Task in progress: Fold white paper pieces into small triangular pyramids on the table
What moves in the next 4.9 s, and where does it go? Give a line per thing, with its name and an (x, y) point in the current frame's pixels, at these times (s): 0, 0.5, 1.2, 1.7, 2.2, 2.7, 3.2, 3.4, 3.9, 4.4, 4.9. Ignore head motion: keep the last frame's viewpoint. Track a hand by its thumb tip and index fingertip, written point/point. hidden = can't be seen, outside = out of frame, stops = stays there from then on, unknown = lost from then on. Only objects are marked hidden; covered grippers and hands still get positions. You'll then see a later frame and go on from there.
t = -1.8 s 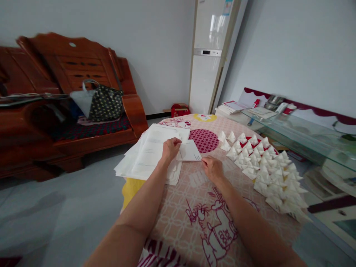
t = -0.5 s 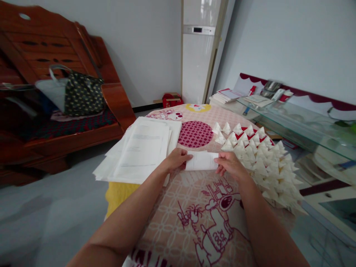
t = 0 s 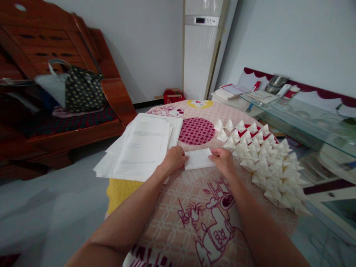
left hand: (185, 157)/(183, 160) (184, 156)/(182, 159) (184, 156)/(181, 157) (183, 156)/(191, 152) (196, 163)/(202, 159) (197, 167)/(200, 162) (197, 167)/(201, 161) (196, 167)/(202, 158) (196, 167)/(202, 158) (196, 167)/(202, 159) (190, 168)/(199, 156)
right hand: (210, 157)/(208, 154) (209, 156)/(207, 153) (209, 155)/(207, 153) (208, 155)/(207, 153) (208, 155)/(206, 154) (203, 157)/(199, 158) (202, 166)/(199, 166) (205, 166)/(203, 166) (217, 164)/(215, 165) (203, 161)/(200, 162) (202, 163)/(200, 162)

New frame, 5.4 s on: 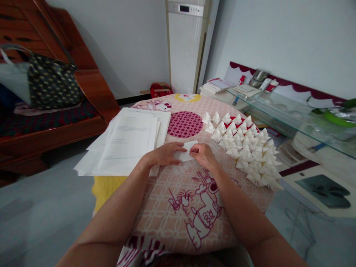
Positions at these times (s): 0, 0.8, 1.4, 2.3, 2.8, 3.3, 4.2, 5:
left hand: (180, 163)/(187, 151) (185, 160)/(189, 157) (183, 161)/(191, 156) (185, 154)/(186, 156) stops

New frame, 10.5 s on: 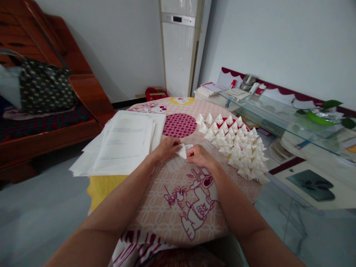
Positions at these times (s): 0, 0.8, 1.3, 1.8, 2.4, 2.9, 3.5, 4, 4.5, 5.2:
folded white paper: (184, 151) (184, 152) (186, 154) (185, 154) (184, 140) (186, 152) stops
left hand: (180, 147)/(177, 151) (178, 147)/(177, 150) (175, 152)/(174, 156) (174, 155)/(173, 158) (178, 144)/(179, 143) (177, 159)/(178, 160) (178, 151)/(178, 150) (177, 150)/(176, 144) stops
right hand: (187, 161)/(188, 162) (190, 161)/(190, 163) (195, 151)/(194, 152) (188, 154)/(188, 155) (195, 143)/(194, 145) (196, 159)/(197, 161) (193, 151)/(192, 147) (193, 151)/(192, 147) (193, 151)/(191, 150) (193, 151)/(191, 150)

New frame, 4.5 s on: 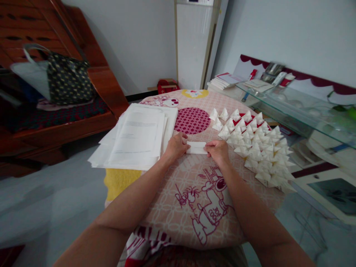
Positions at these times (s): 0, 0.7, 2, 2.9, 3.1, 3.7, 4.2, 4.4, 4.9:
left hand: (187, 146)/(188, 140) (187, 146)/(187, 139) (197, 153)/(202, 147) (197, 152)/(202, 146) (196, 153)/(201, 146) (184, 150)/(199, 146) (192, 150)/(200, 139) (192, 150)/(201, 138) (196, 146)/(198, 147)
right hand: (204, 148)/(203, 147) (204, 148)/(203, 147) (203, 152)/(204, 147) (205, 152)/(204, 147) (204, 153)/(204, 147) (207, 153)/(204, 147) (209, 149)/(205, 146) (208, 149)/(202, 147) (205, 142)/(204, 139)

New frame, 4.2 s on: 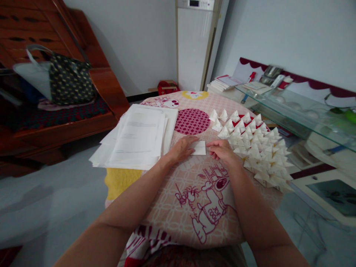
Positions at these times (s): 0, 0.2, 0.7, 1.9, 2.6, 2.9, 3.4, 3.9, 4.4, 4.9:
left hand: (192, 150)/(200, 140) (192, 150)/(201, 139) (196, 146)/(198, 147) (185, 156)/(195, 158) (189, 154)/(192, 156) (190, 152)/(192, 155) (193, 149)/(192, 150) stops
right hand: (209, 149)/(205, 147) (207, 149)/(202, 147) (205, 143)/(204, 140) (210, 153)/(206, 146) (202, 159)/(200, 159) (202, 159)/(200, 159) (203, 159)/(200, 159) (203, 160)/(200, 159) (203, 159)/(201, 159) (203, 158)/(199, 155)

